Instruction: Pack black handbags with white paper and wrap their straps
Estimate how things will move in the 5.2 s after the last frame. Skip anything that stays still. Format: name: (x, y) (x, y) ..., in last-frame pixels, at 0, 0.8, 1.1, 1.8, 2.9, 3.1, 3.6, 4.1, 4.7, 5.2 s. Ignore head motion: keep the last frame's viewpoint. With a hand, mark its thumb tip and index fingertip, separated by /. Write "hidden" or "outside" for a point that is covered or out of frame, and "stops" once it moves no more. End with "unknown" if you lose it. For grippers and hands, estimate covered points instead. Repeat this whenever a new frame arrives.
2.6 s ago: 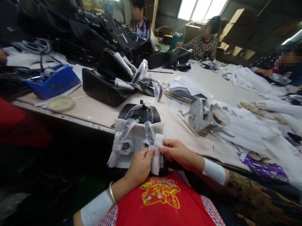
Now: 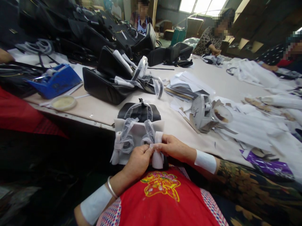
black handbag with white padding and wrapped straps: (138, 137) (138, 136) (137, 136) (139, 130) (140, 134) stops
white paper strap wrap: (158, 151) (156, 149) (156, 148) (158, 145) (160, 144) (160, 145) stops
left hand: (156, 147)/(157, 153) (157, 145)/(159, 146) (155, 144)/(157, 146) (156, 141)/(156, 144) (157, 141)/(158, 145) (156, 143)/(158, 145) (154, 142)/(157, 145) (155, 143)/(157, 145) (155, 144)/(157, 145) (158, 145)/(160, 144)
right hand: (154, 148)/(157, 148) (155, 146)/(157, 146) (157, 147)/(157, 147) (223, 116)/(221, 120) (179, 142)/(180, 146) (157, 146)/(157, 150) (155, 141)/(160, 146) (158, 143)/(160, 147) (159, 145)/(161, 148) (161, 144)/(164, 147)

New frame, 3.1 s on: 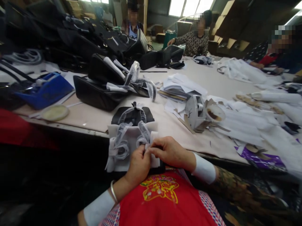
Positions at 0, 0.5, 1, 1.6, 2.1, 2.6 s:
right hand: (151, 151)/(152, 155) (150, 145)/(155, 150) (153, 147)/(155, 151) (154, 149)/(156, 152) (155, 148)/(159, 151) (157, 149)/(159, 152)

